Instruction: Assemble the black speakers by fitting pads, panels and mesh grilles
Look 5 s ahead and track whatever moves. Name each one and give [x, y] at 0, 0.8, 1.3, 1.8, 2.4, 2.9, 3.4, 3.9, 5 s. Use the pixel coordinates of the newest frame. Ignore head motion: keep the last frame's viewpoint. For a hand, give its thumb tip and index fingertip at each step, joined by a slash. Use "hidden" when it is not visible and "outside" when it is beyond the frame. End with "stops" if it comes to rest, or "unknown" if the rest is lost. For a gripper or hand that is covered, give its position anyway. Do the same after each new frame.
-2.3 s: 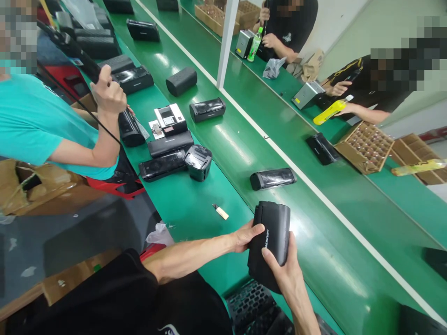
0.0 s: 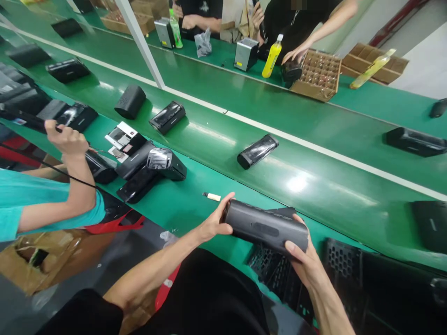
black speaker: [266, 228] [263, 229] [265, 225] [263, 221] [250, 210] [246, 204] [261, 217] [263, 212] [345, 182]
black speaker with glossy panel: [258, 151] [258, 151] [258, 151] [258, 151] [258, 151] [258, 151] [258, 151] [258, 151] [244, 181]
left hand: [234, 220]/[235, 193] [236, 224]/[238, 197] [235, 222]/[237, 195] [229, 208]/[236, 197] [251, 214]/[248, 193] [234, 210]/[233, 190] [230, 210]/[233, 193] [234, 214]/[235, 194] [241, 199]/[234, 177]
right hand: [289, 239]/[295, 217] [284, 254]/[299, 225] [287, 252]/[298, 225] [284, 250]/[303, 216] [242, 223]/[250, 184] [239, 222]/[254, 183] [271, 245]/[284, 220] [275, 242]/[283, 223] [268, 244]/[273, 239]

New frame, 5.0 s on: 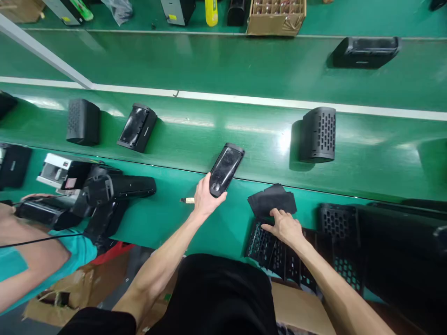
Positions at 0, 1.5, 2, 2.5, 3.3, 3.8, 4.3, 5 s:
black speaker with glossy panel: [226, 169] [122, 234] [126, 235] stops
black perforated grille: [260, 244] [221, 231] [221, 231] [221, 231] [215, 238] [221, 236] [219, 231] [219, 230]
thin black fabric pad: [272, 202] [272, 201] [265, 205] [358, 204] [218, 230] [219, 229] [217, 224] [218, 229]
left hand: [224, 194]/[209, 173] [138, 229]/[121, 208] [258, 196]/[256, 190] [262, 197]/[259, 185] [219, 228]/[217, 227] [211, 224]/[213, 226] [208, 230]/[212, 229] [205, 220]/[205, 220]
right hand: [265, 226]/[269, 219] [262, 198]/[262, 200] [264, 197]/[267, 200] [371, 198]/[367, 200] [228, 217]/[234, 215] [240, 216]/[244, 219] [241, 220]/[242, 219] [234, 213]/[239, 212]

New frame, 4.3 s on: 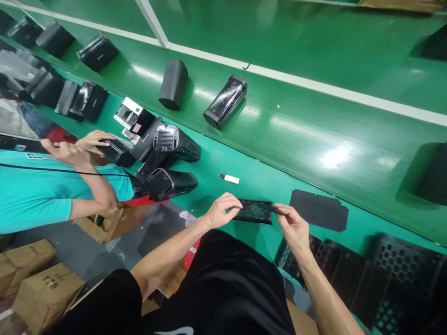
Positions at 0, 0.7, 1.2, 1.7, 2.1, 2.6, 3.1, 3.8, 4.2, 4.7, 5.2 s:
black speaker: [226, 101] [226, 101] [226, 101] [226, 101] [226, 101] [226, 101] [226, 101] [226, 101] [226, 101] [265, 96] [271, 122]
black perforated grille: [253, 213] [250, 213] [264, 220] [267, 224] [267, 223] [267, 223] [267, 223] [271, 214] [232, 171] [229, 173] [243, 180]
thin black fabric pad: [256, 206] [250, 212] [264, 220] [267, 224] [266, 222] [266, 223] [267, 223] [271, 215] [239, 175] [237, 179] [248, 185]
left hand: [239, 209]/[242, 209] [234, 200]/[233, 200] [245, 209]/[245, 197] [247, 209]/[248, 199] [246, 209]/[248, 198] [244, 206]/[248, 198] [244, 208]/[248, 197] [230, 203]/[248, 185] [228, 190]/[245, 165] [219, 187]/[243, 170] [221, 183]/[256, 167]
right hand: [275, 212]/[275, 211] [267, 203]/[270, 204] [284, 220]/[288, 215] [292, 222]/[294, 218] [289, 222]/[293, 220] [290, 222]/[294, 222] [292, 221]/[294, 220] [298, 213]/[300, 214] [276, 139]/[275, 144] [279, 133]/[301, 108] [283, 145]/[300, 124]

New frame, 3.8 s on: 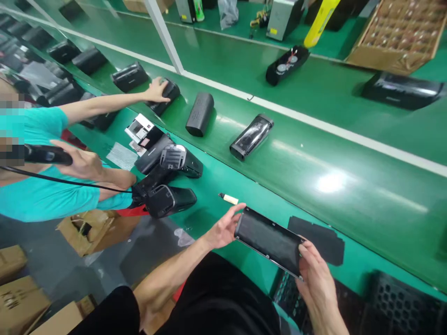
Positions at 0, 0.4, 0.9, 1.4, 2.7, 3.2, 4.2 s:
black speaker: [251, 137] [251, 137] [284, 136] [283, 159] [250, 230] [256, 219] [288, 243]
black perforated grille: [270, 242] [241, 198] [239, 201] [249, 208] [267, 237] [269, 234] [280, 243]
thin black fabric pad: [270, 242] [241, 198] [239, 201] [249, 208] hidden hidden hidden
left hand: [230, 225]/[248, 208] [229, 213]/[247, 188] [221, 209]/[245, 192] [223, 204]/[257, 190] [257, 217]/[280, 200] [260, 202]/[274, 192] [261, 208]/[267, 175]
right hand: [297, 242]/[299, 243] [277, 165]/[276, 169] [280, 159]/[301, 139] [284, 170]/[299, 152] [275, 228]/[299, 197] [283, 235]/[311, 201] [304, 263]/[330, 235]

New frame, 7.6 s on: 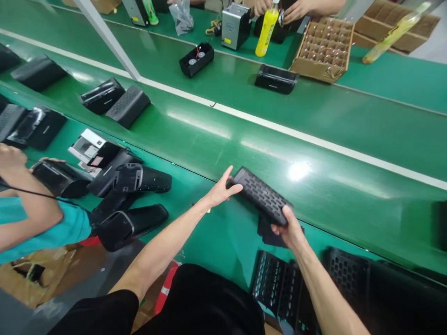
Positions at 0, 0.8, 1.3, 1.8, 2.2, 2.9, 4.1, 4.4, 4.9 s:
black speaker: [260, 198] [311, 165] stops
black perforated grille: [263, 195] [317, 166] stops
thin black fabric pad: [271, 233] [285, 232] [284, 229] [307, 252] [339, 283] [237, 272] [236, 259] [238, 264] [241, 273]
black perforated grille: [267, 280] [267, 280] [267, 280] [267, 280] [267, 280] [245, 269] [236, 254] [238, 256] [240, 259]
left hand: [243, 186]/[232, 168] [261, 218]/[268, 220] [263, 223]/[262, 209] [261, 221]/[262, 208] [273, 255]/[282, 252] [226, 262]/[236, 240] [215, 240]/[220, 229] [225, 239]/[223, 236] [225, 255]/[227, 237]
right hand: [283, 207]/[275, 216] [269, 228]/[274, 234] [286, 229]/[284, 230] unknown

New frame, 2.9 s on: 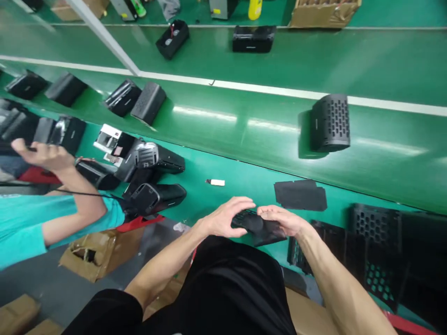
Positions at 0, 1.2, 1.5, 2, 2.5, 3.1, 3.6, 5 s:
black perforated grille: [264, 233] [254, 225] [256, 226] [258, 224] [261, 226] [260, 222] stops
left hand: [244, 225]/[252, 205] [232, 212]/[236, 203] [241, 209]/[239, 207] [242, 216]/[242, 204] [239, 216]/[242, 200] [235, 216]/[242, 197] [237, 205]/[241, 201] [234, 214]/[242, 197]
right hand: [260, 216]/[263, 221] [274, 229]/[277, 221] [272, 218]/[276, 219] [279, 225]/[282, 212] [283, 222]/[285, 211] [279, 217]/[283, 208] [278, 212]/[282, 214] [283, 215]/[287, 214]

